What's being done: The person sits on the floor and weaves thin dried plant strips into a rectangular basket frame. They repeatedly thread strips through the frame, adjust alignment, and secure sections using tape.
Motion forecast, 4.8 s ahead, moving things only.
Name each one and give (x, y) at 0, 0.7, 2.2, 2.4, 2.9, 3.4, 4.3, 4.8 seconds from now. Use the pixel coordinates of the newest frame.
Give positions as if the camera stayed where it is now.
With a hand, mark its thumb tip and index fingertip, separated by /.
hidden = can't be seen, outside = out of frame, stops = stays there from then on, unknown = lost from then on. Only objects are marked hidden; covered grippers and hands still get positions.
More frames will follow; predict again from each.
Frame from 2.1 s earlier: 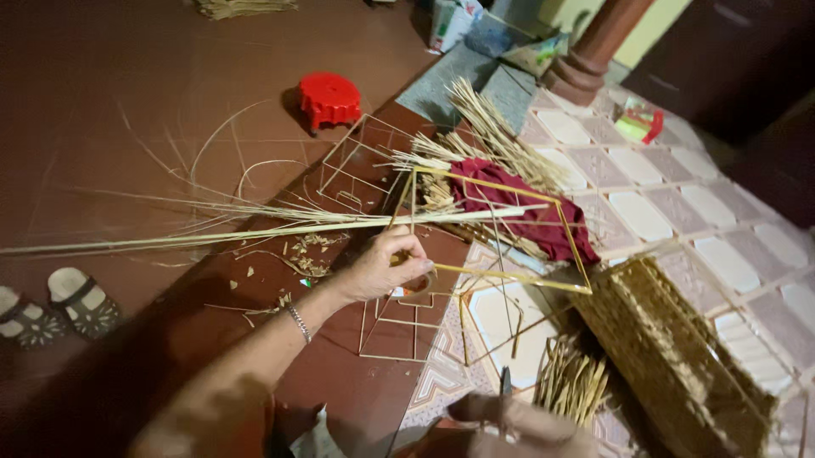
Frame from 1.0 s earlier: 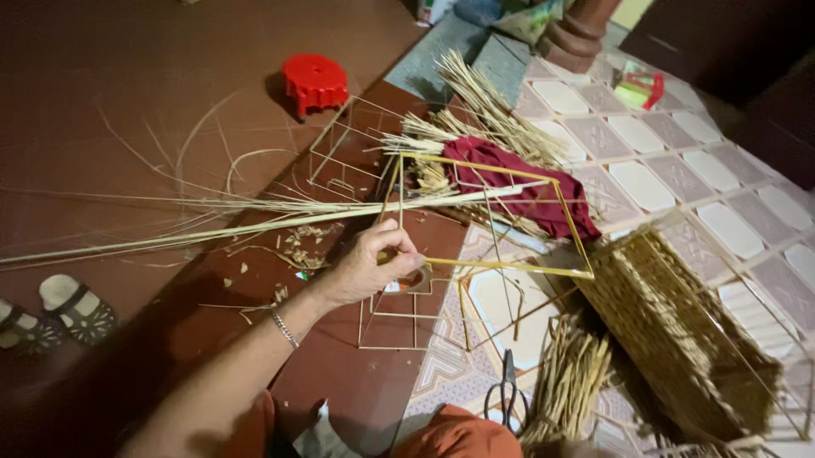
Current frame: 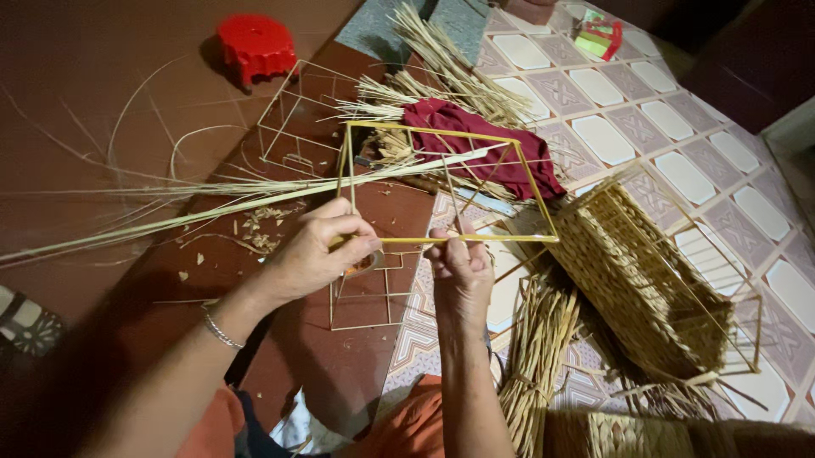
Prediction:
roll of yellow tape: (360, 261) hidden (359, 260) (359, 260) (360, 262) (362, 262) (327, 260) (306, 258)
left hand: (375, 248)/(370, 243) (369, 247)/(375, 238) (374, 243)/(369, 244) (375, 243)/(369, 246) (376, 244)/(368, 245) (379, 242)/(368, 244) (372, 255)/(372, 221) (310, 241)/(319, 222)
right hand: (455, 243)/(461, 217) (420, 241)/(412, 234) (494, 224)/(486, 232) (523, 226)/(521, 216) (549, 226)/(539, 221) (484, 227)/(479, 222) (479, 228)/(477, 235) (500, 227)/(483, 232)

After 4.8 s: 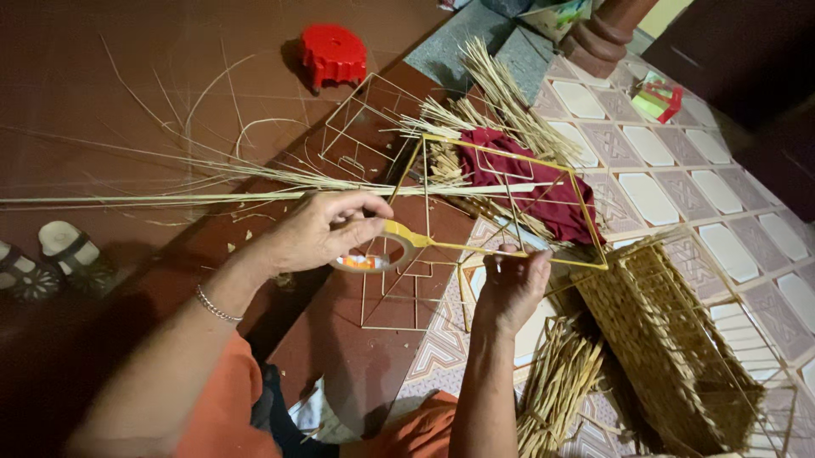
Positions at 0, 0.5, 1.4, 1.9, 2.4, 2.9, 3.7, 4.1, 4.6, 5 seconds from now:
rectangular wire basket frame with yellow tape: (481, 234) (483, 237) (486, 220) (439, 229) (439, 257) (441, 256) (449, 259) stops
roll of yellow tape: (374, 247) (373, 271) (408, 255) (500, 286) (498, 327) (419, 292) (307, 237) (313, 228) (317, 230) hidden
left hand: (383, 232)/(391, 217) (393, 241)/(402, 236) (392, 265)/(388, 262) (482, 286)/(488, 281) (486, 318)/(496, 316) (428, 282)/(412, 289) (317, 226)/(305, 230) (329, 225)/(300, 219) (328, 226)/(317, 220) (343, 237)/(341, 234)
right hand: (553, 256)/(534, 258) (547, 262)/(519, 273) (470, 202)/(471, 193) (574, 293)/(563, 284) (542, 336)/(539, 332) (539, 329)/(540, 320) (551, 322)/(550, 321) (554, 321)/(552, 320) (553, 323)/(553, 320) (561, 331)/(563, 329)

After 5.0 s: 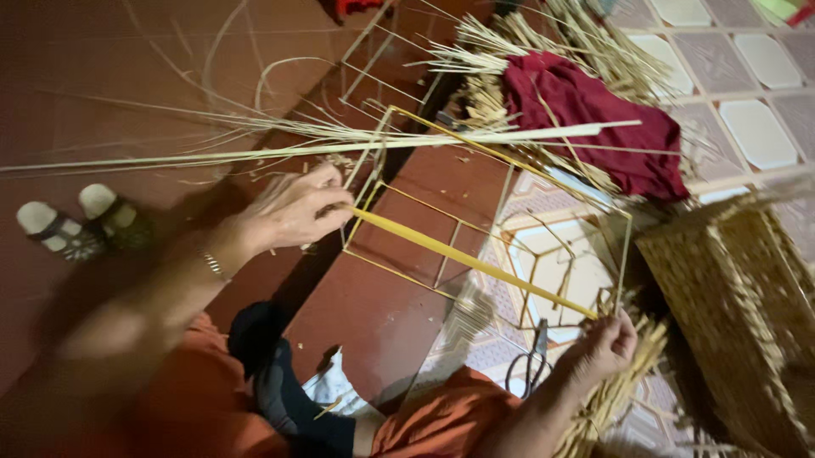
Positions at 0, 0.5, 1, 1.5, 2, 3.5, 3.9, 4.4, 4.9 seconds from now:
rectangular wire basket frame with yellow tape: (481, 229) (486, 244) (490, 250) (481, 247) (488, 247) (492, 248) (493, 246) (493, 247) (504, 247)
left hand: (345, 213)/(343, 208) (354, 260)/(348, 251) (363, 278)/(350, 267) (349, 271)/(358, 267) (349, 271)/(352, 266) (374, 269)/(360, 261) (375, 269)/(356, 262) (374, 270)/(357, 262) (395, 280)/(375, 273)
right hand: (617, 317)/(620, 315) (593, 313)/(592, 322) (602, 313)/(598, 309) (596, 312)/(598, 308) (630, 325)/(632, 313) (570, 299)/(562, 299) (573, 298)/(576, 288) (576, 297)/(567, 295) (572, 297)/(554, 285)

